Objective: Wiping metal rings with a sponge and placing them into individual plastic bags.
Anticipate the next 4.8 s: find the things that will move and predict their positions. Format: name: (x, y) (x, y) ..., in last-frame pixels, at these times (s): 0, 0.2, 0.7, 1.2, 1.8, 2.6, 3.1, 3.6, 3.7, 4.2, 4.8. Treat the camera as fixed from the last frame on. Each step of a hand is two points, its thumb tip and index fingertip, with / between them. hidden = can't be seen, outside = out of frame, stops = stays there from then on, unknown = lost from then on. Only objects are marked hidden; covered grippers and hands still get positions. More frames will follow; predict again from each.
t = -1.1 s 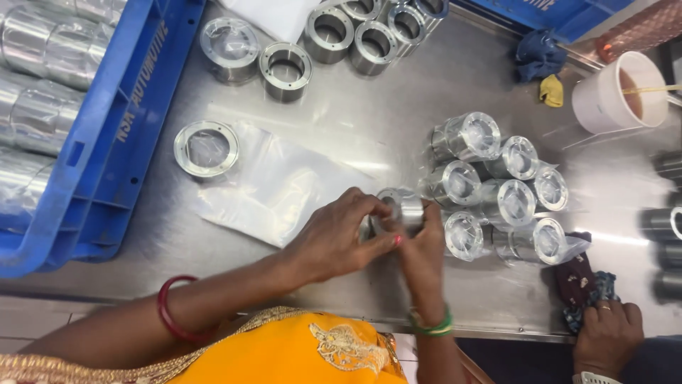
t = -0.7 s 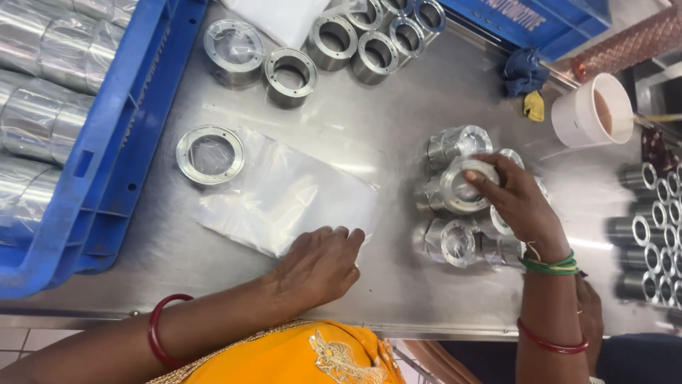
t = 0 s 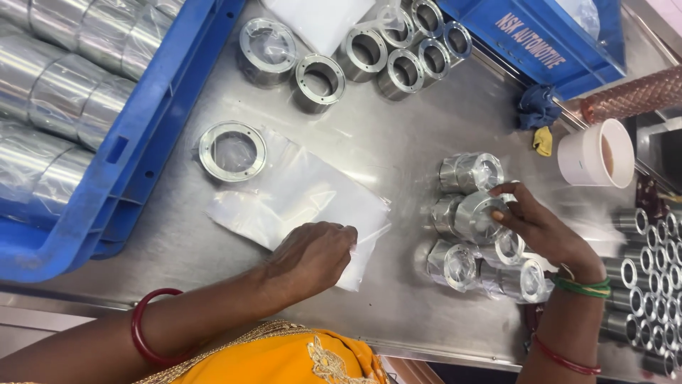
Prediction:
shiny metal ring: (402, 74) (402, 74) (402, 74) (390, 87) (385, 262) (361, 243) (382, 234) (484, 287) (485, 286) (478, 271) (487, 270)
clear plastic bag: (309, 208) (309, 208) (304, 206) (308, 201) (365, 269) (401, 265) (396, 248) (508, 295) (508, 294) (502, 283) (512, 282)
left hand: (346, 251)/(340, 251) (346, 251)/(339, 252) (355, 267)/(344, 252) (356, 242)/(350, 241) (358, 241)/(352, 245) (353, 261)/(372, 213) (386, 251)/(367, 211) (334, 305)/(370, 277) (313, 285)/(351, 277) (374, 245)/(379, 223) (404, 245)/(417, 192)
right hand: (493, 216)/(490, 200) (482, 213)/(482, 198) (426, 124)/(441, 109) (363, 97)/(402, 63) (386, 273)/(390, 243) (365, 260)/(370, 231) (355, 274)/(379, 241) (486, 272)/(485, 263) (498, 270)/(493, 266) (504, 258)/(492, 265) (442, 253)/(505, 256)

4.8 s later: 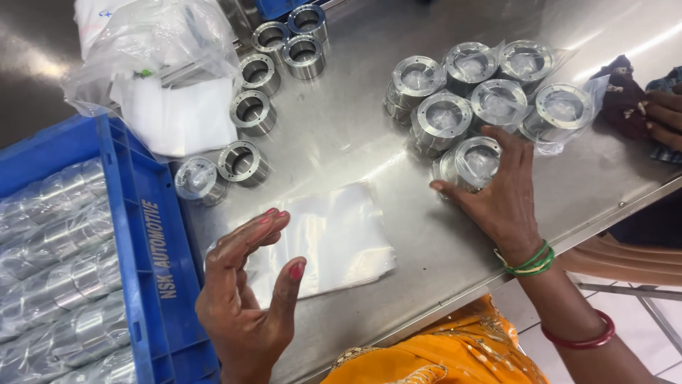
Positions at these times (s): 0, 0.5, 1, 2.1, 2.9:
bagged metal ring: (442, 118) (442, 118) (453, 115) (433, 174) (348, 181)
shiny metal ring: (476, 163) (470, 158) (461, 160) (541, 175) (384, 158)
clear plastic bag: (476, 165) (470, 160) (461, 162) (542, 177) (386, 160)
bagged metal ring: (450, 173) (450, 173) (454, 174) (511, 186) (356, 182)
bagged metal ring: (427, 140) (427, 140) hidden (457, 181) hidden
left hand: (304, 256)/(268, 222) (366, 237)/(347, 205) (447, 143)/(464, 84) (454, 206)/(435, 156) (336, 197)/(337, 133)
right hand: (436, 184)/(489, 130) (441, 185)/(475, 129) (452, 189)/(451, 136) (509, 207)/(507, 165) (389, 197)/(354, 129)

